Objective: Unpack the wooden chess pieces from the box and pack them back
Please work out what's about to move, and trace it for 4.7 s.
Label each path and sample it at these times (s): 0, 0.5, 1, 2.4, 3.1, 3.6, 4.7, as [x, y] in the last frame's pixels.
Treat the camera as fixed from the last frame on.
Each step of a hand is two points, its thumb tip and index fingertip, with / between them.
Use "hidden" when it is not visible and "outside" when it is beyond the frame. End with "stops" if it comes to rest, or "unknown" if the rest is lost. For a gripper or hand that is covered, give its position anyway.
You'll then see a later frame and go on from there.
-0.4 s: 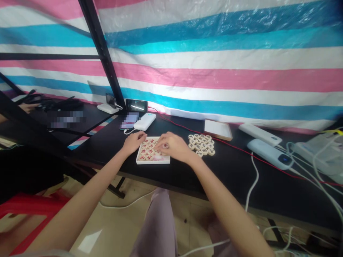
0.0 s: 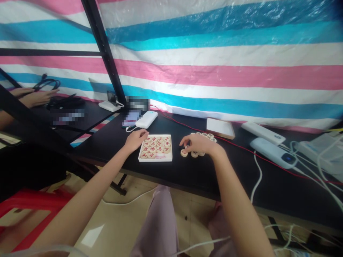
red-marked wooden chess piece: [184, 152] [178, 145] [160, 155] stops
red-marked wooden chess piece: [189, 149] [189, 149] [189, 149] [166, 154] [167, 154] [187, 143] [187, 143]
left hand: [148, 133]/[148, 137] [149, 133]/[148, 137] [149, 133]/[148, 137] [148, 133]/[148, 137] [148, 133]/[147, 137] [148, 133]/[147, 137] [162, 129]/[161, 132]
right hand: [184, 151]/[181, 147] [179, 148]/[176, 145] [158, 158]/[160, 158] [164, 157]/[164, 157] [165, 151]/[163, 152] [167, 141]/[168, 147] [199, 158]/[195, 152]

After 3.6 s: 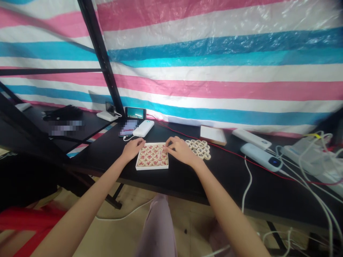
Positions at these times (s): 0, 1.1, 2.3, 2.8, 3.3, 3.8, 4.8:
white chess box tray: [153, 156] [153, 156] [170, 145] [174, 146] stops
black-marked wooden chess piece: hidden hidden hidden hidden [187, 140] [174, 136] [171, 137]
left hand: [145, 142]/[145, 145] [159, 137]/[158, 141] [162, 132]/[163, 136] [165, 134]/[164, 137] stops
right hand: [163, 149]/[164, 155] [194, 165]/[190, 159] [165, 137]/[164, 134] [176, 134]/[174, 128] [186, 141]/[186, 140] [176, 134]/[177, 133] [188, 139]/[185, 136]

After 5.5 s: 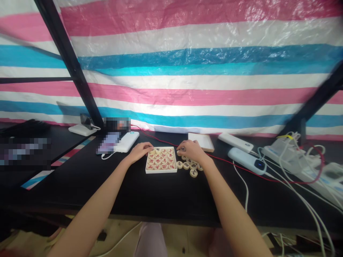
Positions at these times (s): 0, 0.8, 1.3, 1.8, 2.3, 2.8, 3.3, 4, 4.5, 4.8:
black-marked wooden chess piece: [180, 165] [180, 165] [180, 165] [180, 165] [180, 165] [180, 165] [180, 165] [180, 165] [181, 157] [162, 150]
right hand: [178, 153]/[178, 152] [168, 152]/[165, 151] [171, 150]/[166, 146] [184, 151]/[182, 147] [182, 147]/[178, 145] [178, 159]/[178, 156] [176, 151]/[177, 149] [178, 149]/[177, 148] [181, 160]/[181, 156] [164, 151]/[163, 147]

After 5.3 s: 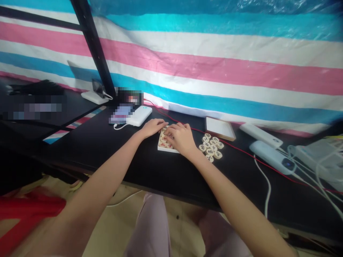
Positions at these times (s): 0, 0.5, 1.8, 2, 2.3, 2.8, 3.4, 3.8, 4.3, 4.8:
black-marked wooden chess piece: hidden hidden hidden hidden hidden [198, 134] [179, 132] stops
right hand: [166, 135]/[167, 135] [175, 130]/[171, 127] [173, 135]/[172, 135] [173, 135]/[171, 136] [188, 133]/[184, 127] [196, 135]/[197, 134] [179, 136]/[176, 135] [202, 136]/[200, 130] [187, 132]/[189, 129] [184, 135]/[187, 136]

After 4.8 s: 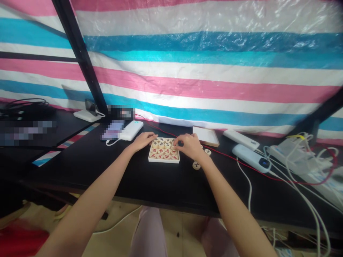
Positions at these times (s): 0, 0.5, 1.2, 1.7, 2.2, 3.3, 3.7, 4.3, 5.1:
black-marked wooden chess piece: hidden hidden [191, 145] [154, 149] stops
black-marked wooden chess piece: hidden hidden hidden hidden hidden [182, 150] [177, 142] [163, 150] [160, 148]
right hand: [173, 145]/[176, 146] [174, 146]/[173, 146] [190, 146]/[189, 143] [159, 152]/[159, 154] [162, 149]/[159, 148] [183, 155]/[182, 151] [176, 147]/[177, 143] [164, 152]/[163, 150] [198, 162]/[195, 157]

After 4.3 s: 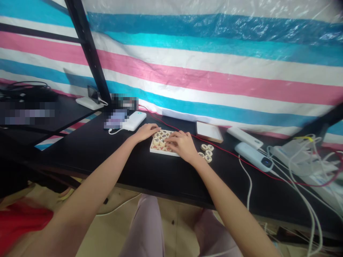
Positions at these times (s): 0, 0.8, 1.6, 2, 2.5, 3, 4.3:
black-marked wooden chess piece: [201, 155] [199, 153] [169, 143] [170, 143] [170, 143] hidden hidden
black-marked wooden chess piece: [204, 147] [204, 147] [204, 147] [200, 146] [196, 144] [176, 144] [176, 143]
right hand: [167, 144]/[165, 142] [200, 157]/[197, 151] [171, 144]/[169, 142] [177, 139]/[173, 137] [195, 144]/[192, 141] [174, 144]/[176, 142] [202, 145]/[200, 142]

